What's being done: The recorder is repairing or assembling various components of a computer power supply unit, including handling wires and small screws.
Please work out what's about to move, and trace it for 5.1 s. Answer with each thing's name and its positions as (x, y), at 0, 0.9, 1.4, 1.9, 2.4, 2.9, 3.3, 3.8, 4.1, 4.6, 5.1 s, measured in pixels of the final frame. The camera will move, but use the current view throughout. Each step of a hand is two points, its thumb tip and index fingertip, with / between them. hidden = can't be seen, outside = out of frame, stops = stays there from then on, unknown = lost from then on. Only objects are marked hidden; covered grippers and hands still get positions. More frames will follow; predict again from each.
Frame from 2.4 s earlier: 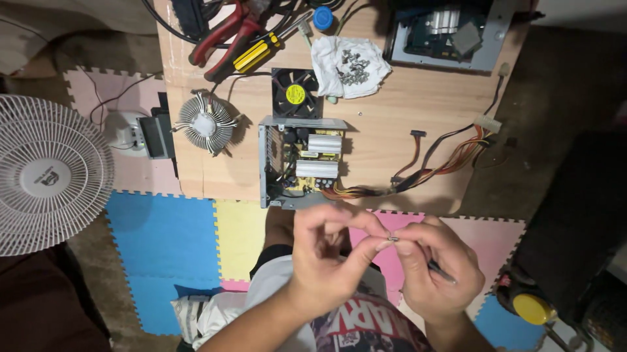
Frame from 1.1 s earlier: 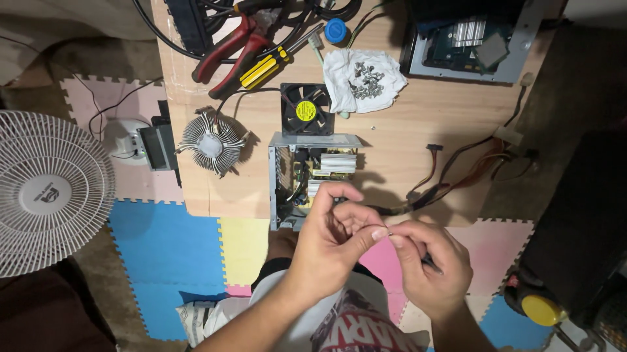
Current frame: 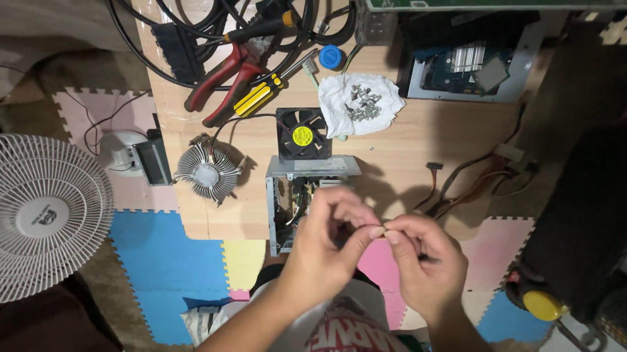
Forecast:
yellow-handled screwdriver: (424, 257) (433, 239) (403, 128) (392, 145) (382, 160) (365, 211) (338, 236) (316, 308) outside hidden hidden
small silver screw: (381, 229) (387, 212) hidden hidden hidden (346, 177) (318, 211) (221, 281) outside hidden hidden
small silver screw: (386, 230) (389, 216) hidden hidden hidden hidden hidden hidden hidden hidden hidden
small silver screw: hidden hidden hidden hidden hidden (356, 179) (327, 211) (259, 255) (226, 339) outside hidden
left hand: (376, 229)/(354, 202) (383, 212)/(359, 189) (336, 166)/(313, 146) (327, 162)/(305, 141) (331, 158)/(307, 133) (333, 175)/(315, 137) (304, 209)/(280, 167) (222, 285)/(145, 270) outside unknown
right hand: (391, 235)/(393, 225) (398, 218)/(398, 210) (386, 100)/(388, 90) (370, 96)/(375, 92) (379, 108)/(381, 104) (368, 180)/(363, 174) (340, 210)/(335, 204) (268, 257)/(264, 248) (236, 347)/(230, 325) outside unknown

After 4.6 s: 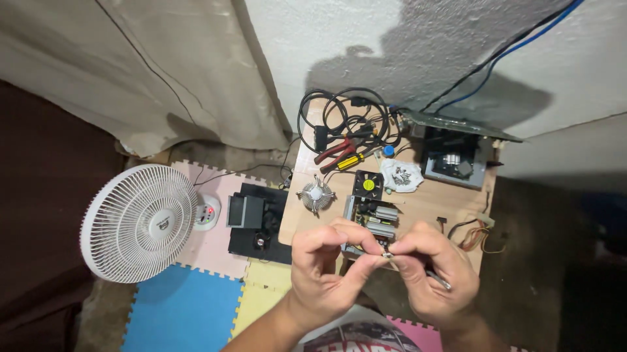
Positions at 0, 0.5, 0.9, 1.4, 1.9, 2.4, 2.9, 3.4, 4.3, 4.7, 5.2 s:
yellow-handled screwdriver: (434, 277) (432, 299) (431, 285) (438, 287) (443, 294) (447, 300) (447, 302) (446, 305) (443, 291) (469, 267) (456, 256)
small silver screw: (384, 254) (374, 287) (380, 278) (385, 275) (391, 277) (397, 286) (398, 280) (402, 277) (409, 266) (443, 246) (468, 230)
small silver screw: (389, 255) (383, 272) (387, 265) (392, 270) (400, 273) (404, 281) hidden hidden hidden hidden hidden
left hand: (379, 259)/(340, 236) (368, 286)/(332, 279) (375, 274)/(345, 266) (373, 274)/(347, 258) (380, 279)/(351, 254) (383, 286)/(362, 265) (389, 286)/(363, 246) (392, 281)/(365, 229) (401, 275)/(375, 208) (434, 257)/(402, 189) (464, 239)/(425, 170)
right hand: (393, 256)/(399, 245) (387, 274)/(388, 261) (394, 259)/(393, 260) (402, 262)/(397, 276) (418, 270)/(402, 280) (414, 272)/(404, 281) (417, 276)/(402, 285) (422, 277)/(400, 280) (427, 262)/(405, 272) (455, 241)/(429, 252) (476, 225)/(450, 237)

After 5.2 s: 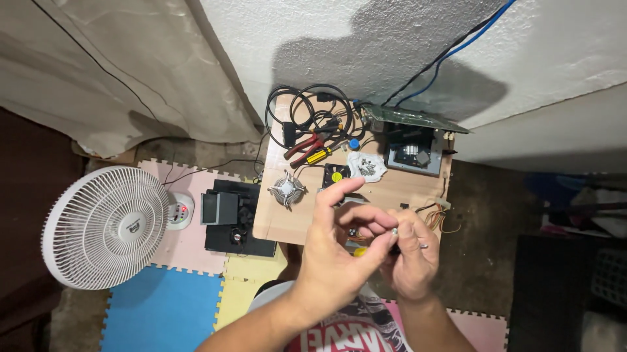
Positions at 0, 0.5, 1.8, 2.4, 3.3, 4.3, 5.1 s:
yellow-handled screwdriver: (392, 250) (425, 254) (438, 258) (414, 244) (383, 227) (375, 249) (386, 256)
small silver screw: (394, 232) (395, 234) (397, 254) (386, 244) (339, 218) (336, 231) (349, 234)
left hand: (391, 239)/(360, 181) (388, 244)/(354, 187) (388, 259)/(380, 199) (378, 246)/(365, 188) (333, 225)/(310, 181) (331, 238)/(298, 203) (344, 238)/(341, 230)
right hand: (408, 224)/(389, 234) (408, 231)/(391, 236) (404, 243)/(405, 250) (397, 233)/(393, 244) (354, 215)/(353, 225) (348, 228)/(350, 242) (359, 237)/(354, 240)

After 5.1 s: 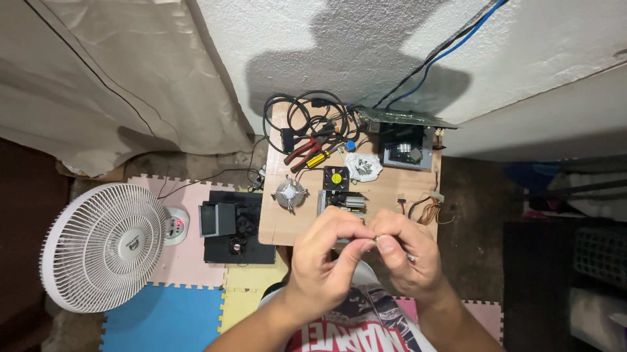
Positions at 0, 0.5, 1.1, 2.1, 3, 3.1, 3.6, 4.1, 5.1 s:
yellow-handled screwdriver: (410, 257) hidden hidden (445, 284) (451, 292) (452, 291) (444, 290) (436, 289) (423, 297)
small silver screw: (374, 239) (402, 243) (403, 242) (392, 260) (381, 253) (381, 252) (382, 250) (378, 246) (373, 248)
small silver screw: hidden (405, 242) hidden (395, 260) (396, 254) (397, 253) (390, 251) (384, 248) (381, 250)
left hand: (369, 243)/(366, 236) (398, 253)/(396, 230) (404, 249)/(397, 233) (385, 264)/(381, 254) (375, 256)/(375, 259) (374, 253)/(378, 258) (373, 248)/(381, 250) (368, 241)/(371, 238) (365, 249)/(368, 243)
right hand: (383, 241)/(376, 244) (416, 231)/(402, 246) (418, 229)/(405, 243) (393, 262)/(402, 247) (397, 258)/(411, 245) (396, 254)/(411, 242) (393, 257)/(399, 242) (389, 254)/(393, 242) (387, 258)/(391, 244)

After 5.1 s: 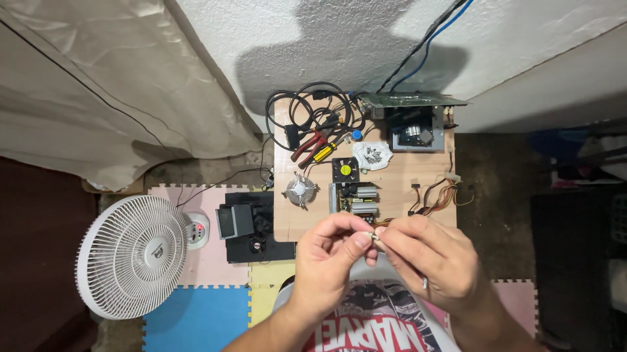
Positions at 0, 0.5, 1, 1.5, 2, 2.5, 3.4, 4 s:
yellow-handled screwdriver: (424, 283) (423, 281) (416, 278) (404, 273) (394, 261) (402, 252) (401, 248) (409, 252)
small silver screw: (372, 236) (370, 234) (366, 229) (358, 225) (353, 220) (355, 224) (365, 216) (371, 212)
small silver screw: (377, 238) (375, 236) (372, 231) (363, 226) (358, 221) (360, 224) (369, 216) (375, 214)
left hand: (364, 237)/(367, 231) (363, 238)/(368, 231) (360, 234)/(360, 223) (353, 232)/(351, 220) (349, 227)/(345, 219) (354, 229)/(347, 220) (360, 222)/(357, 213) (366, 218)/(363, 211)
right hand: (385, 245)/(386, 230) (380, 238)/(387, 230) (377, 233)/(382, 226) (366, 229)/(374, 222) (357, 223)/(366, 218) (362, 230)/(365, 224) (372, 222)/(372, 218) (379, 216)/(383, 209)

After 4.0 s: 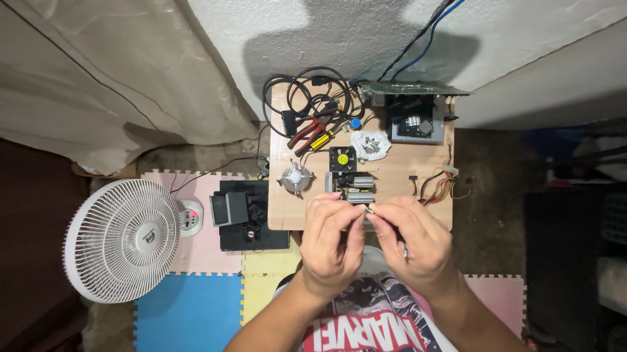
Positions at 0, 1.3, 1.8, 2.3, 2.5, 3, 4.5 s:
yellow-handled screwdriver: (404, 250) hidden (419, 195) (421, 188) hidden hidden hidden
small silver screw: (366, 208) hidden hidden hidden (402, 165) (404, 163) (393, 164)
small silver screw: (370, 210) hidden hidden hidden (402, 173) (406, 171) hidden
left hand: (361, 215)/(358, 208) (397, 179)/(397, 171) (401, 170)/(401, 164) (399, 167)/(400, 162) (397, 168)/(398, 163) (399, 166)/(399, 162) (390, 164)/(391, 165)
right hand: (375, 213)/(379, 206) (403, 188)/(399, 192) (403, 183)/(403, 182) (406, 178)/(403, 182) (404, 174)/(404, 173) (407, 171)/(409, 167) (399, 148)/(402, 141)

